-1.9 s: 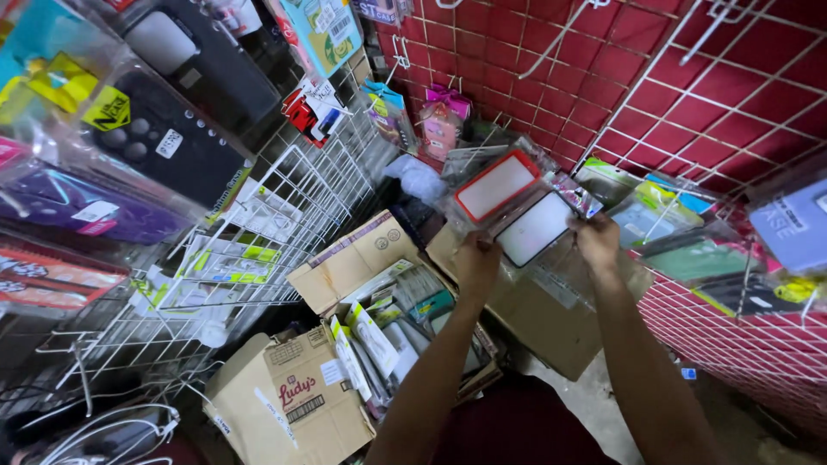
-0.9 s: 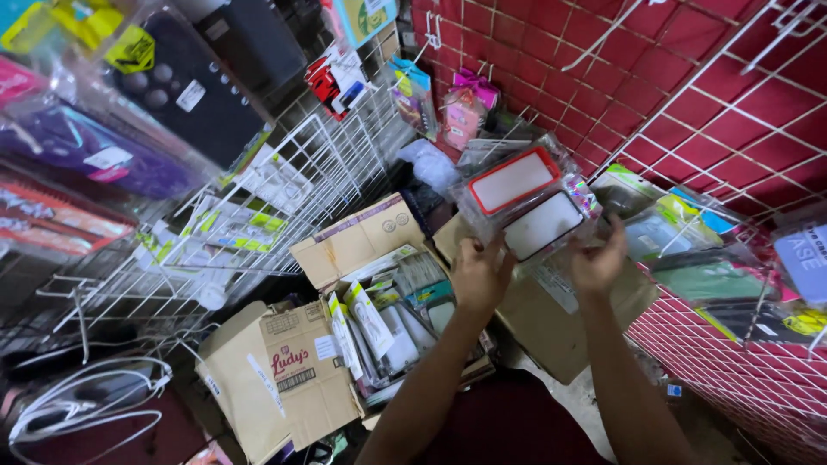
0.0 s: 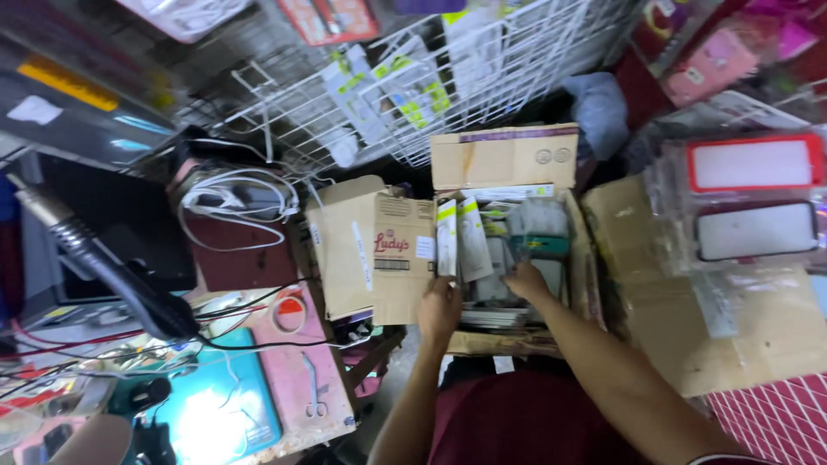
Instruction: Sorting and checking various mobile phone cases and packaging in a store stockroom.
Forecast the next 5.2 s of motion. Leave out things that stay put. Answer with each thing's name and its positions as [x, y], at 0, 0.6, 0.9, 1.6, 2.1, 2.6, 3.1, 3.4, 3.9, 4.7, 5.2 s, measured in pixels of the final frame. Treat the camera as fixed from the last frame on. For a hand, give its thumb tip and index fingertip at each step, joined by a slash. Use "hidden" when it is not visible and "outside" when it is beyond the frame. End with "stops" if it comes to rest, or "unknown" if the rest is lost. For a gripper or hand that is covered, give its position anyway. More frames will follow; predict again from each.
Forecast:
green-rimmed phone case: hidden [522, 244] [555, 217] [591, 201] [598, 194] [591, 193] [609, 174] [608, 178] [609, 188] [606, 185] [581, 211]
plain clear plastic sleeve: hidden [523, 237] [557, 206] [598, 187] [608, 180] [602, 181] [617, 165] [620, 167] [629, 175] [624, 172] [669, 140]
left hand: [455, 287]/[454, 279] [489, 274]/[485, 260] [541, 267]/[534, 230] [545, 277]/[551, 263] [598, 282]/[571, 263] [586, 271]/[582, 256] [580, 300]/[581, 284] [561, 258]/[558, 239] [550, 244]/[551, 242] [557, 243]/[557, 238] [537, 265]/[540, 262]
right hand: [500, 275]/[520, 261] [528, 255]/[539, 248] [573, 242]/[571, 226] [638, 216]/[581, 180] [625, 222]/[589, 176] [619, 218]/[588, 171] [717, 178]/[609, 150] [718, 205]/[623, 151] [712, 232]/[632, 161] [716, 219]/[626, 158] [703, 196]/[665, 143]

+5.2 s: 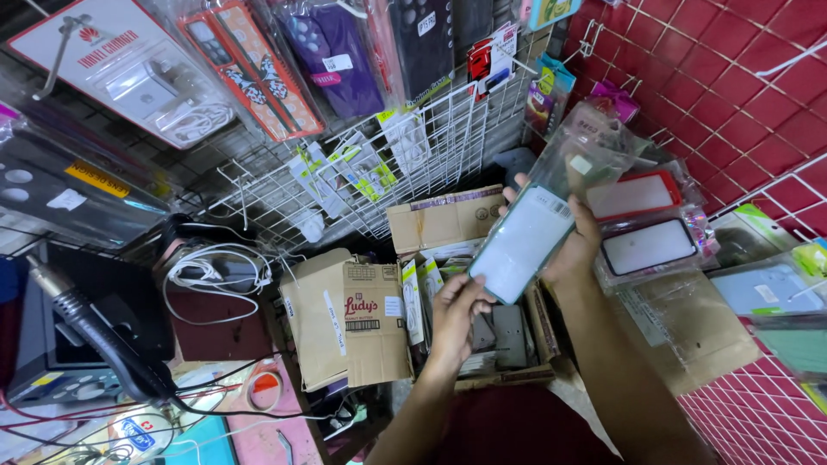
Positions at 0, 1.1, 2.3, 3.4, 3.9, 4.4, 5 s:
green-rimmed phone case: [522, 243] [534, 222] [629, 221] [631, 184] stops
plain clear plastic sleeve: [572, 174] [542, 209] [637, 220] [633, 186] stops
black-rimmed phone case: hidden hidden hidden hidden hidden [469, 310] [490, 258]
clear sleeve with yellow CASE header: hidden hidden hidden hidden hidden [468, 304] [491, 251]
left hand: [479, 281]/[482, 279] [497, 258]/[484, 246] [579, 216]/[575, 212] [518, 196]/[513, 189] [450, 311]/[448, 310] [433, 341]/[433, 336] [487, 320]/[479, 283]
right hand: [578, 198]/[546, 168] [548, 221]/[517, 193] [677, 228]/[681, 229] [618, 205]/[635, 184] [476, 324]/[485, 302] [471, 331]/[491, 315] [506, 274]/[492, 263]

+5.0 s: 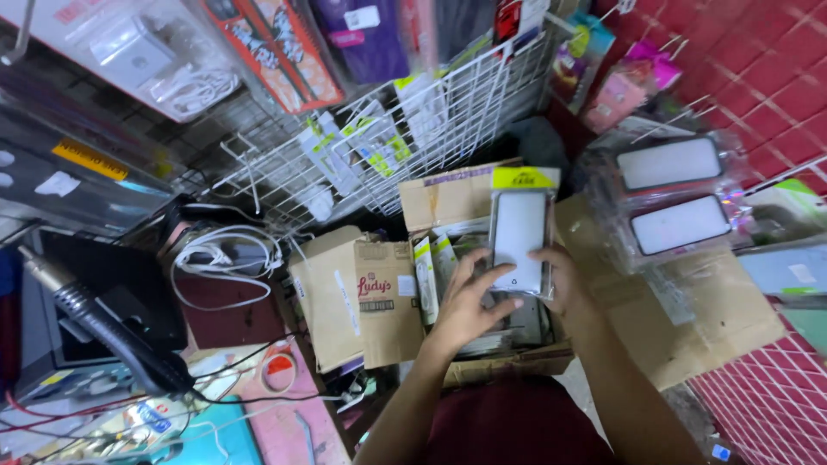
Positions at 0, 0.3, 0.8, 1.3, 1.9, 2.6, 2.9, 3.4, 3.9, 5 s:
black-rimmed phone case: [519, 240] [546, 213] [575, 192] [562, 199] [537, 264] [552, 206] [568, 203] [600, 208] [671, 232] [674, 224]
clear sleeve with yellow CASE header: [521, 232] [548, 203] [578, 180] [570, 183] [584, 173] [559, 189] [573, 188] [606, 195] [679, 230] [681, 223]
left hand: [522, 308]/[513, 269] [540, 288]/[534, 261] [539, 277]/[540, 266] [514, 250]/[518, 251] [491, 299]/[497, 286] [519, 255]/[515, 243] [530, 248]/[516, 235] [549, 244]/[536, 224] [618, 229]/[606, 202] [623, 224]/[602, 182]
right hand: [534, 256]/[518, 244] [571, 225]/[537, 207] [619, 182]/[551, 171] [601, 200]/[539, 180] [611, 173]/[588, 141] [603, 196]/[553, 185] [576, 218]/[561, 189] [627, 210]/[629, 182] [711, 239]/[718, 237] [702, 235]/[771, 218]

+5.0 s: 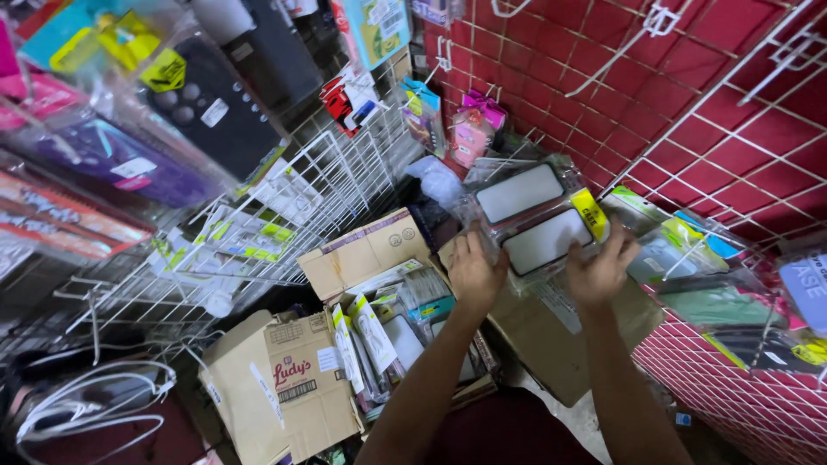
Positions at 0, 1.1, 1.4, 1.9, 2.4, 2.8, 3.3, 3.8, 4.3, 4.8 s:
navy-rimmed phone case: hidden [422, 339] [416, 336] [420, 334] [427, 324] [407, 276] [394, 258] [414, 244] [413, 247] [423, 247]
clear sleeve with small yellow-green tab: hidden [420, 336] [415, 333] [419, 331] [425, 318] [405, 266] [394, 245] [414, 234] [416, 234] [431, 233]
left hand: [505, 251]/[475, 219] [396, 376]/[394, 369] [395, 377]/[391, 370] [395, 366]/[396, 357] [401, 357]/[397, 346] [409, 325]/[398, 303] [403, 322]/[380, 296] [421, 347]/[427, 334] [393, 328]/[385, 312] [387, 319]/[384, 293]
right hand: [574, 242]/[619, 215] [431, 358]/[438, 343] [430, 358]/[430, 321] [429, 357]/[442, 335] [437, 325]/[441, 330] [437, 300]/[425, 302] [421, 255]/[372, 249] [435, 221]/[386, 222] [446, 230]/[389, 211] [455, 250]/[394, 225]

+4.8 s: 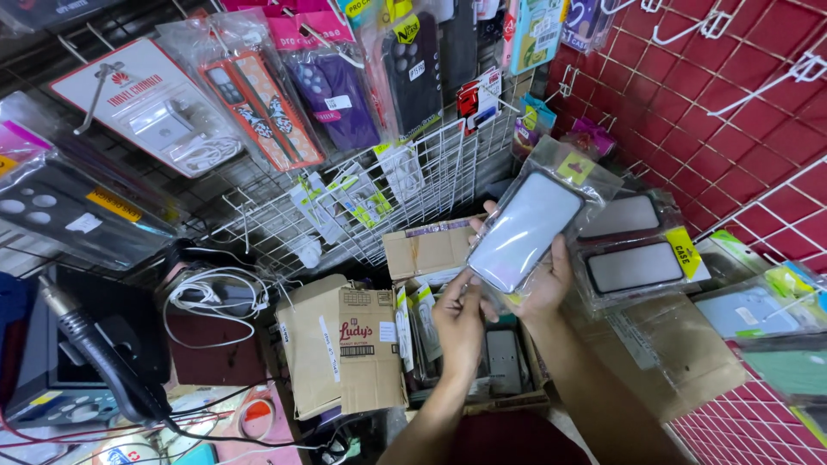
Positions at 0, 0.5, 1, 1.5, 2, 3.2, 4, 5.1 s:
navy-rimmed phone case: [525, 231] [525, 236] [512, 238] [494, 283] [463, 272] [540, 252] [626, 275] [631, 263]
clear sleeve with small yellow-green tab: [535, 221] [535, 226] [523, 226] [547, 192] [529, 214] [548, 241] [634, 275] [638, 263]
left hand: [475, 284]/[475, 263] [479, 282]/[485, 286] [478, 290]/[479, 282] [460, 319]/[464, 317] [429, 315]/[428, 298] [486, 286]/[484, 274] [588, 270]/[580, 270] [479, 296]/[476, 287]
right hand: [562, 234]/[506, 203] [559, 244]/[508, 206] [554, 231]/[498, 206] [559, 211]/[543, 175] [530, 245]/[515, 194] [551, 256]/[519, 232] [669, 283]/[679, 282] [546, 286]/[549, 277]

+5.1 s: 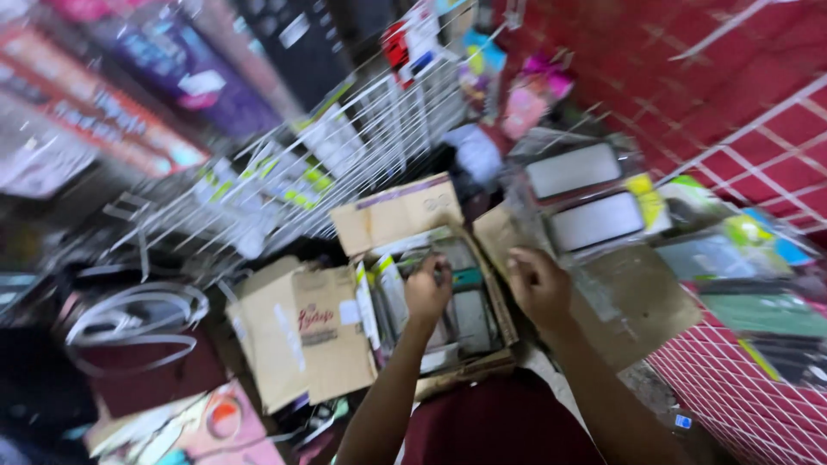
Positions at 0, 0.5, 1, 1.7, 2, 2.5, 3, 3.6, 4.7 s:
pink-rimmed phone case: hidden [434, 312] [437, 304] [446, 261] [454, 241] [464, 219] [473, 241] [448, 311] [492, 227]
clear sleeve with pink header: hidden [432, 307] [436, 299] [445, 250] [454, 226] [469, 200] [506, 176] [523, 159] [498, 213]
left hand: [447, 269]/[442, 259] [410, 333]/[411, 331] [414, 340]/[414, 337] [434, 301]/[421, 283] [441, 288]/[429, 260] [447, 295]/[439, 283] [440, 294]/[443, 291] [402, 346]/[406, 338] [452, 281]/[448, 265]
right hand: [514, 258]/[516, 248] [447, 318]/[450, 309] [433, 333]/[453, 309] [460, 274]/[455, 260] [479, 243]/[435, 220] [517, 199]/[441, 186] [531, 207]/[458, 182] [531, 186]/[526, 136] [509, 236]/[487, 216]

